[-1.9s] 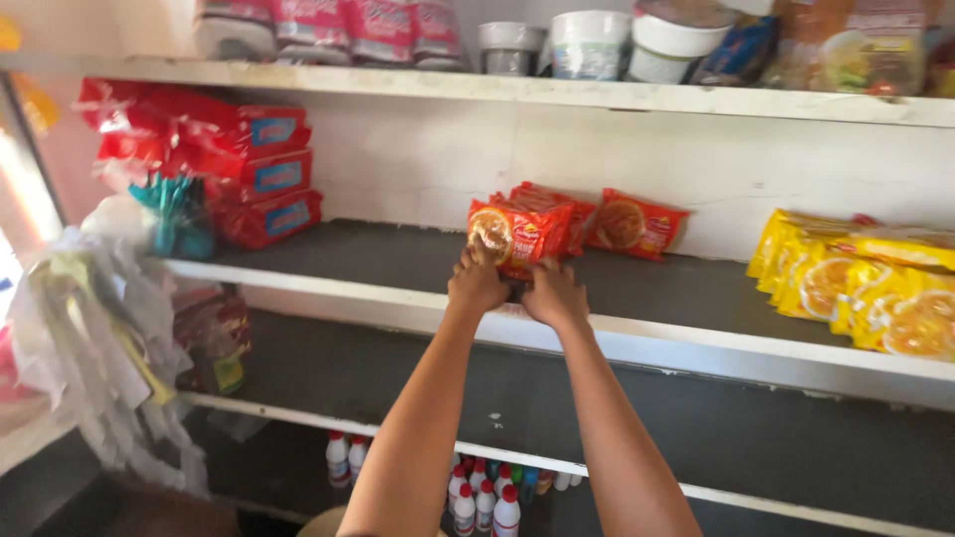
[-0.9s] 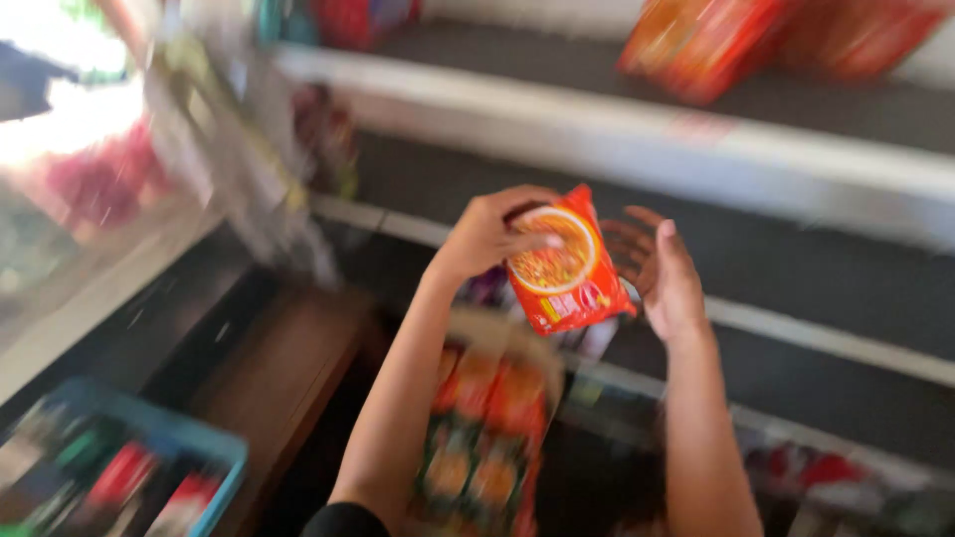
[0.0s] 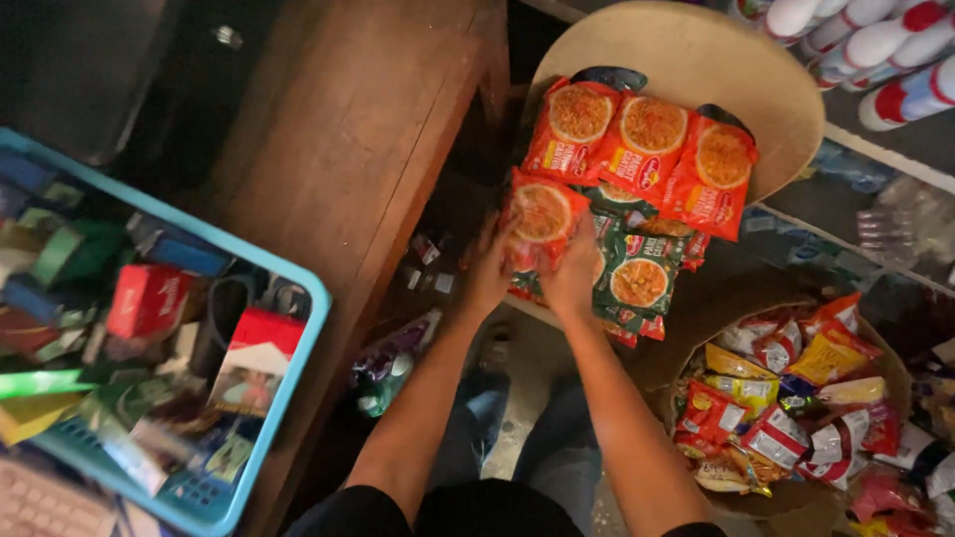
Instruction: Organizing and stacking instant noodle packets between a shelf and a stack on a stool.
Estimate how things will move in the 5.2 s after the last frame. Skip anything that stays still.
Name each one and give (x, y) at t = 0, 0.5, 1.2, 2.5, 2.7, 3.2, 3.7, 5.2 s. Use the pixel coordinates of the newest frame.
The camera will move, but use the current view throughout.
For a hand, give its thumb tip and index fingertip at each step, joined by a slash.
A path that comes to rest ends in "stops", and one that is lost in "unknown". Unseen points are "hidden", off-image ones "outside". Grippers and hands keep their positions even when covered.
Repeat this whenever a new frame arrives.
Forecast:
orange noodle packet: (542, 222) (541, 207) hidden hidden hidden hidden (511, 213) (511, 213)
orange noodle packet: hidden hidden hidden hidden hidden outside (609, 262) (562, 214)
right hand: (539, 248)/(588, 209) (536, 261)/(540, 216) unknown

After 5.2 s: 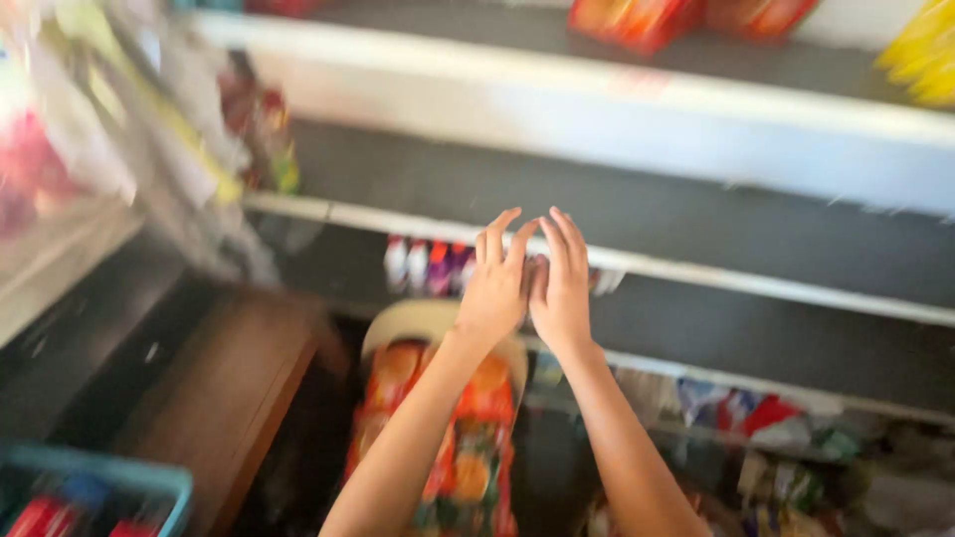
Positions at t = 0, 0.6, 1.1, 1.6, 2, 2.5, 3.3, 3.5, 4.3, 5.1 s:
orange noodle packet: (624, 18) (624, 18) (639, 39) (642, 69) (520, 286) (499, 441) (503, 421) (505, 419) (475, 438) (475, 438)
orange noodle packet: hidden hidden hidden (622, 16) (622, 16) (622, 16) (622, 16) (622, 16) (622, 16) (586, 75)
left hand: (529, 270)/(534, 220) (621, 120)/(607, 97) (609, 119)/(564, 51) (603, 86)/(567, 41) (491, 309)/(471, 304) (457, 470)/(465, 441) (457, 477)/(469, 445) (470, 464)/(470, 426) (622, 162)/(637, 106) (593, 134)/(572, 98)
right hand: (545, 260)/(543, 222) (649, 103)/(647, 60) (635, 80)/(645, 56) (675, 101)/(711, 73) (513, 319)/(522, 296) (509, 454)/(520, 431) (486, 432)/(486, 410) (493, 436)/(489, 413) (647, 163)/(646, 115) (599, 115)/(596, 89)

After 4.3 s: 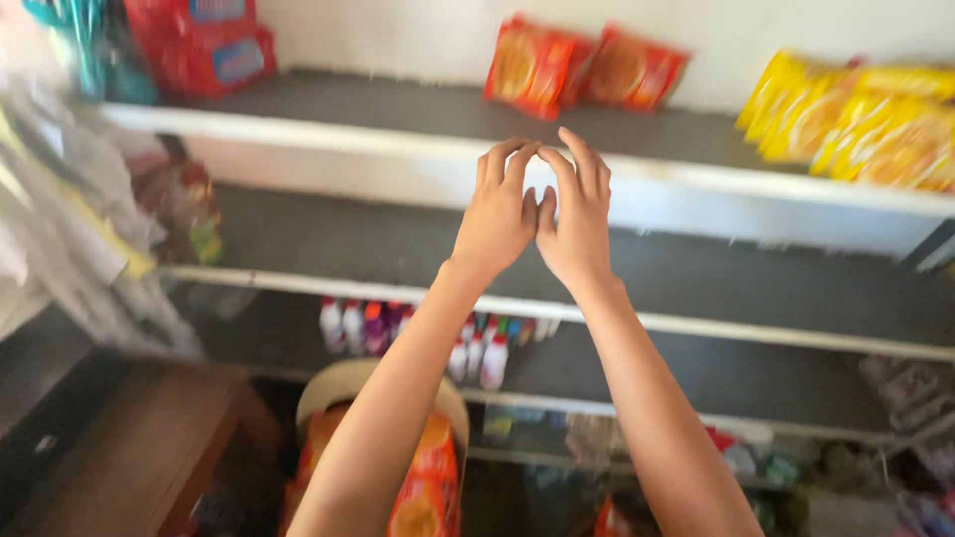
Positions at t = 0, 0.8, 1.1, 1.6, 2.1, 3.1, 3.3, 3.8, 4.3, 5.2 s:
orange noodle packet: (527, 69) (509, 115) (513, 107) (466, 214) (353, 465) (329, 451) (308, 438) stops
left hand: (529, 195)/(535, 143) (514, 170)/(493, 137) (525, 158)/(480, 73) (479, 247)/(441, 221) (361, 494)/(347, 473) (348, 501)/(333, 463) (353, 462)/(335, 427) (451, 277)/(445, 223) (542, 157)/(541, 114) (527, 139)/(492, 69)
right hand: (551, 195)/(543, 151) (526, 151)/(522, 128) (530, 110)/(529, 92) (511, 222)/(546, 180) (374, 484)/(393, 443) (352, 493)/(353, 456) (356, 466)/(355, 432) (464, 275)/(453, 230) (545, 149)/(544, 129) (520, 103)/(518, 92)

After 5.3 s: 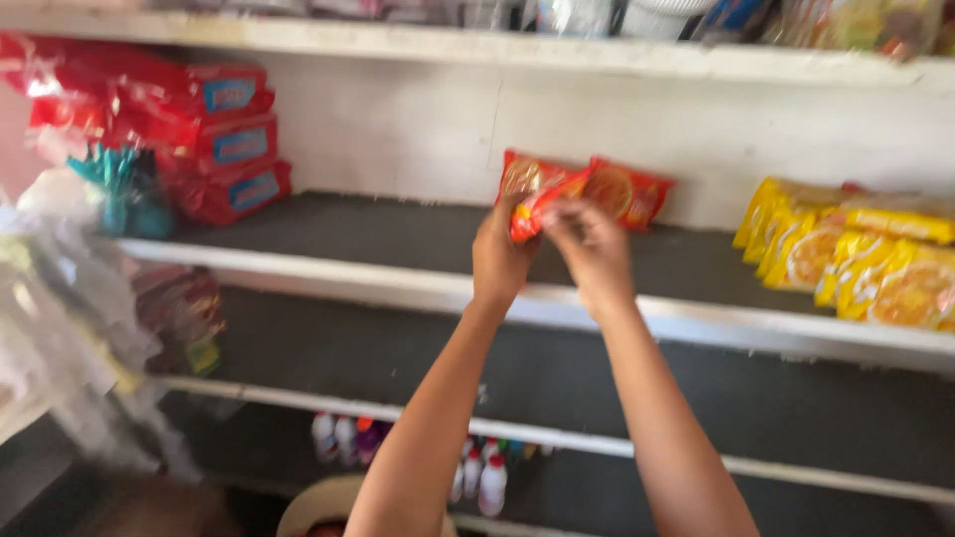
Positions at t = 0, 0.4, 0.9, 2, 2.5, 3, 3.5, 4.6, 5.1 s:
orange noodle packet: (546, 203) (437, 385) outside outside stops
orange noodle packet: (530, 173) (530, 173) (530, 173) (530, 173) (530, 173) (530, 173) (548, 176) (460, 393) outside
left hand: (542, 238)/(524, 195) (433, 400)/(434, 373) outside (408, 534)/(401, 482) (522, 306)/(525, 250) (562, 229)/(565, 198) (547, 239)/(522, 201) (450, 380)/(438, 353) outside/(422, 521)
right hand: (549, 220)/(551, 208) (520, 364)/(473, 366) outside/(459, 527) (409, 533)/(410, 492) (537, 313)/(530, 264) (584, 227)/(578, 195) (571, 200)/(563, 178) (508, 397)/(506, 380) outside

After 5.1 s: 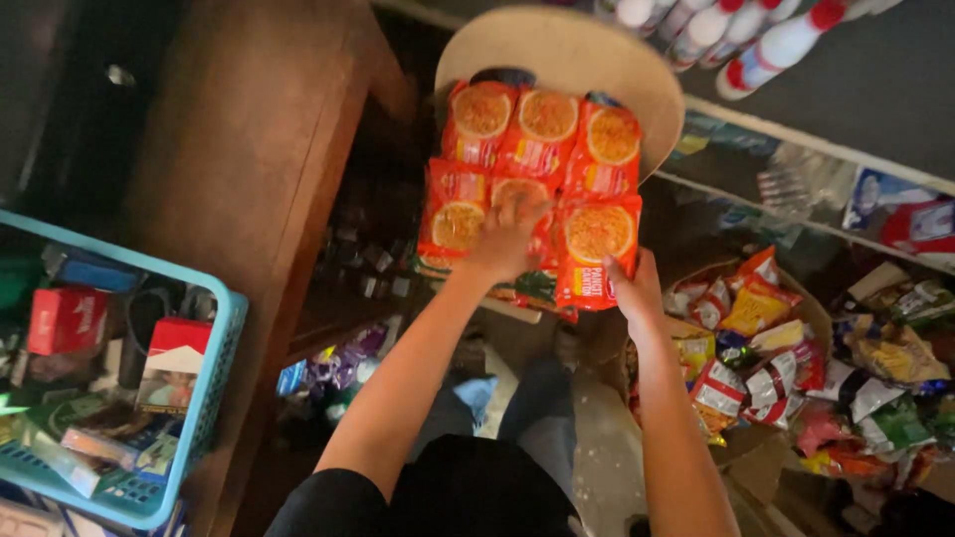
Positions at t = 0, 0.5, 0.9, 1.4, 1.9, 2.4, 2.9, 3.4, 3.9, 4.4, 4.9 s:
orange noodle packet: (598, 251) (587, 218) (586, 213) (586, 229) (596, 238) stops
left hand: (547, 255)/(547, 192) (512, 271)/(540, 237) (515, 268)/(528, 249) (517, 276)/(532, 233) (678, 185)/(716, 101) unknown
right hand: (608, 256)/(622, 249) (595, 236)/(610, 207) (556, 241)/(556, 207) (553, 244)/(561, 211) (703, 188)/(752, 115) unknown

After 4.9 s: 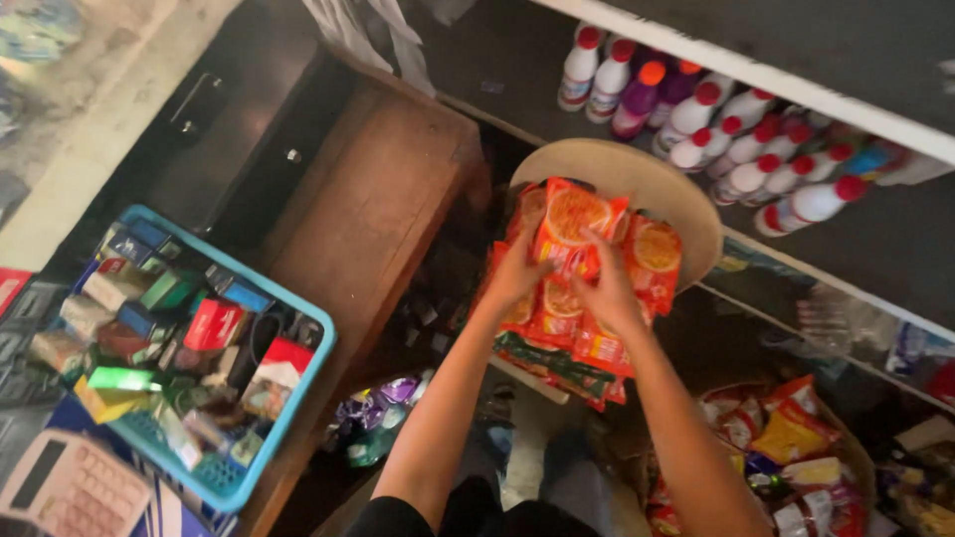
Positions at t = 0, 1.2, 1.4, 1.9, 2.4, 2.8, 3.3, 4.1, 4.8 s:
orange noodle packet: (577, 233) (526, 263) (526, 263) (526, 263) (526, 263) (526, 263) hidden hidden hidden
left hand: (559, 263)/(542, 215) (604, 277)/(614, 226) (665, 307)/(685, 249) (799, 369)/(873, 321) outside unknown
right hand: (568, 274)/(588, 228) (614, 283)/(627, 234) (675, 307)/(703, 257) (829, 377)/(890, 328) outside unknown

